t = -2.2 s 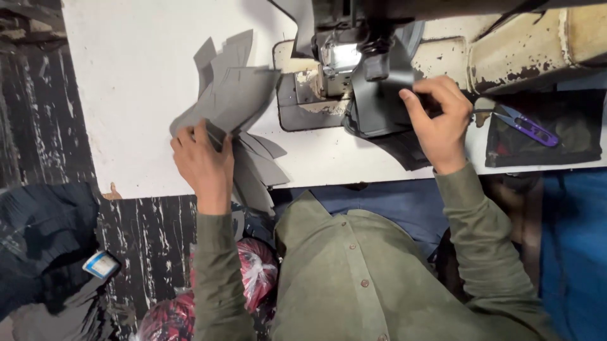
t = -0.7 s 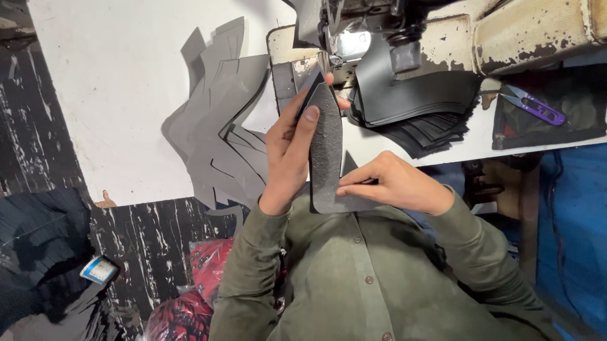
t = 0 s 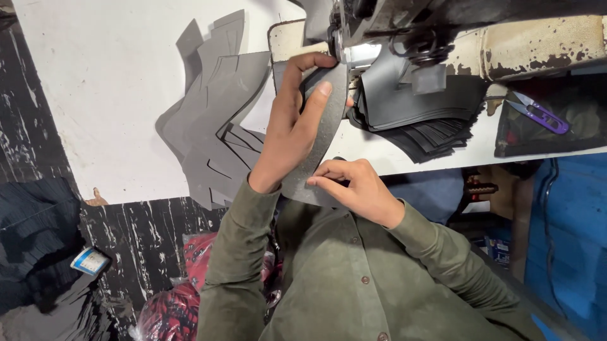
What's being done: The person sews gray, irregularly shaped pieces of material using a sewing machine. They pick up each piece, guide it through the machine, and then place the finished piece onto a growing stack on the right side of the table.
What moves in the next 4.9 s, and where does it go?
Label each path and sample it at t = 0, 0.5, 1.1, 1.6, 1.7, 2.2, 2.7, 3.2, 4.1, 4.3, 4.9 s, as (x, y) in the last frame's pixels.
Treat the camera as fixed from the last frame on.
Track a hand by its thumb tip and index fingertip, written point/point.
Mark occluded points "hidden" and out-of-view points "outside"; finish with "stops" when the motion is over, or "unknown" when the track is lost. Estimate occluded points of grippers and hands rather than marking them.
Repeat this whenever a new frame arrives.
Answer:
gray V-shaped fabric piece: (322, 142) (320, 136) (330, 99) (333, 95) (335, 87) (339, 72) (332, 78) (322, 68) (314, 41) stops
black leather piece: (308, 83) (303, 62) (297, 33) hidden hidden hidden hidden hidden hidden hidden hidden
gray V-shaped fabric piece: hidden hidden hidden hidden hidden hidden hidden (207, 121) (207, 121) (192, 128) (295, 157)
black leather piece: (391, 99) (391, 99) (391, 99) hidden hidden hidden hidden hidden (390, 90) (394, 87) (351, 102)
left hand: (328, 88)/(331, 65) (330, 74)/(321, 43) (339, 111)/(323, 71) (336, 114)/(321, 83) (334, 105)/(319, 75) (318, 51)/(317, 21) (321, 80)/(316, 46) (324, 95)/(318, 62) (242, 123)/(223, 99) (200, 152)/(181, 145) (282, 148)/(295, 133)
right hand: (316, 182)/(315, 181) (325, 163)/(323, 161) (355, 136)/(349, 133) (374, 96)/(375, 90) (374, 88)/(382, 79) (359, 99)/(361, 96) (345, 112)/(341, 111) (345, 103)/(339, 103) (413, 82)/(420, 77) (414, 88)/(416, 85) (326, 181)/(320, 174)

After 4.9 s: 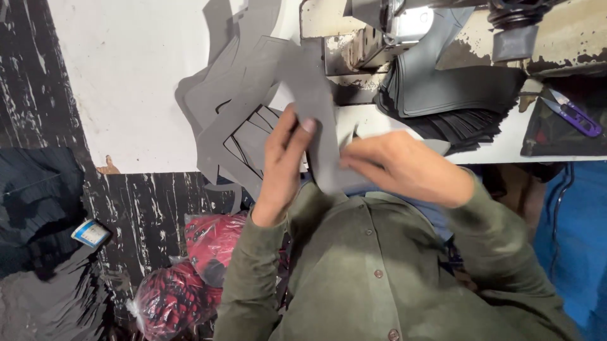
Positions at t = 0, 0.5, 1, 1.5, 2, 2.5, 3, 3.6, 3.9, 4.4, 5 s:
gray V-shaped fabric piece: (321, 133) (359, 128) (348, 120) (350, 116) (367, 81) (371, 64) (388, 53) (372, 57) (373, 56) (368, 34) (359, 15)
black leather piece: (383, 79) (339, 89) (331, 66) (336, 56) (341, 18) hidden hidden hidden hidden hidden hidden
black leather piece: (427, 85) (427, 85) (427, 85) (427, 85) (427, 85) hidden hidden hidden hidden hidden (411, 79)
left hand: (310, 121)/(324, 107) (363, 92)/(365, 53) (357, 64)/(358, 38) (374, 60)/(362, 29) (373, 93)/(362, 54) (368, 77)/(354, 42) (363, 19)/outside (361, 50)/(359, 18) (357, 72)/(356, 34) (364, 55)/(364, 19) (336, 51)/(320, 11)
right hand: (352, 160)/(345, 153) (354, 179)/(355, 175) (340, 167)/(336, 165) (352, 153)/(349, 147) (385, 112)/(381, 107) (412, 62)/(420, 55) (401, 77)/(406, 74) (383, 83)/(375, 85) (386, 83)/(375, 85) (385, 73)/(375, 75) (424, 78)/(441, 59)

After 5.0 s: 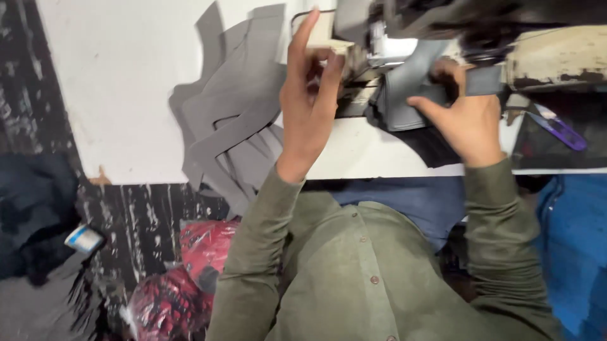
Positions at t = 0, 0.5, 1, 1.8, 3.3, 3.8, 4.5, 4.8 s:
gray V-shaped fabric piece: (228, 133) (223, 109) (316, 106) (356, 136) (361, 98) (381, 78) (361, 80) (361, 76)
black leather piece: (408, 90) (412, 89) (314, 159) (371, 77) hidden hidden hidden hidden
left hand: (332, 65)/(316, 27) (194, 147)/(177, 140) (305, 153)/(307, 139) (364, 113)/(362, 72) (367, 117)/(350, 82) (360, 69)/(354, 38) (352, 87)/(349, 52) (354, 88)/(351, 52)
right hand: (420, 90)/(436, 71) (427, 102)/(424, 102) (327, 149)/(325, 144) (341, 190)/(338, 185) (396, 99)/(394, 93) (412, 81)/(421, 79) (372, 112)/(368, 113) (376, 98)/(371, 98)

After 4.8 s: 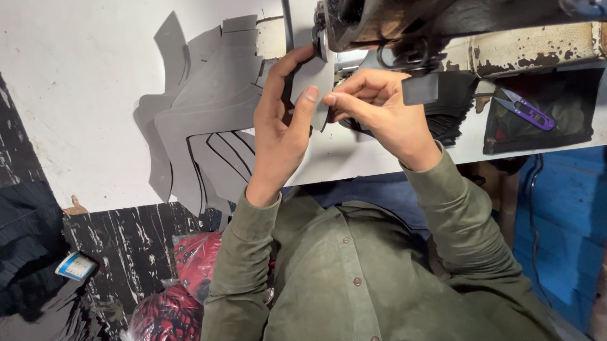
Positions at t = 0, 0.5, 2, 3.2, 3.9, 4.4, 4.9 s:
gray V-shaped fabric piece: (318, 76) (308, 36) (306, 41) (306, 41) hidden hidden hidden
gray V-shaped fabric piece: (194, 121) (194, 121) (199, 131) (323, 162) (313, 137) (316, 141) (322, 123)
black leather piece: hidden hidden (371, 116) (314, 89) (290, 79) (297, 89) (285, 50)
left hand: (312, 89)/(305, 52) (316, 41)/(314, 25) (190, 162)/(177, 154) (318, 119)/(329, 87) (318, 75)/(314, 65) (326, 91)/(317, 56) (326, 99)/(312, 57)
right hand: (337, 97)/(333, 97) (347, 79)/(338, 78) (375, 131)/(370, 128) (337, 205)/(331, 199) (314, 179)/(311, 178) (328, 174)/(326, 170) (339, 157)/(336, 153)

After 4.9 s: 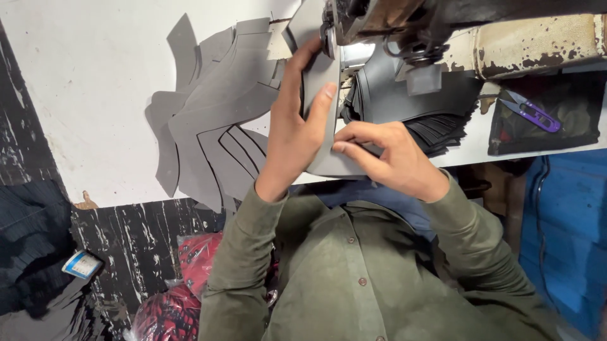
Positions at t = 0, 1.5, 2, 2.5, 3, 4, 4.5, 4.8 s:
gray V-shaped fabric piece: (324, 114) (332, 81) (329, 79) (323, 68) (317, 24) (291, 48) stops
black leather piece: (387, 97) (387, 97) (387, 97) (387, 97) (387, 97) (387, 97) (363, 104) (391, 106)
stack of black leather pieces: (415, 112) (415, 112) (415, 112) (415, 112) (415, 112) (399, 132) (367, 153) (412, 175)
left hand: (329, 88)/(315, 47) (317, 67)/(313, 39) (319, 73)/(314, 45) (323, 80)/(317, 47) (321, 34)/(319, 20) (359, 135)/(340, 115) (342, 138)/(341, 123) (259, 141)/(260, 126)
right hand: (341, 147)/(339, 144) (347, 111)/(342, 112) (343, 107)/(338, 105) (344, 101)/(339, 100) (363, 80)/(351, 82) (388, 25)/outside (352, 25)/(346, 18) (394, 113)/(409, 94)

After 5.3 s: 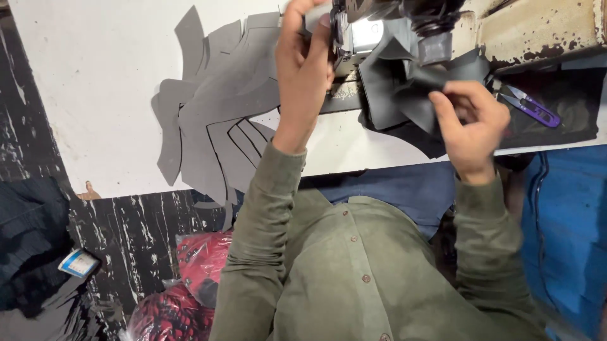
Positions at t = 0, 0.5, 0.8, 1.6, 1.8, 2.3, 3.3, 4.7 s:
gray V-shaped fabric piece: (318, 19) (305, 20) (312, 12) (312, 12) (312, 12) (312, 12) (312, 12) hidden
gray V-shaped fabric piece: (216, 106) (216, 106) (216, 105) (213, 115) (272, 132) (315, 128) (324, 119) (327, 83)
black leather piece: (417, 95) (395, 125) (384, 129) (364, 120) (316, 128) (333, 152) (302, 88) (295, 15)
left hand: (322, 23)/(324, 10) (307, 39)/(294, 5) (207, 117)/(197, 93) (182, 132)/(166, 113) (232, 149)/(228, 139) (313, 145)/(323, 141) (322, 90)/(318, 52) (337, 96)/(319, 58)
right hand: (430, 98)/(437, 96) (405, 144)/(408, 140) (390, 145)/(391, 144) (371, 134)/(370, 132) (325, 145)/(323, 142) (326, 180)/(327, 175) (318, 169)/(314, 166) (354, 100)/(349, 94)

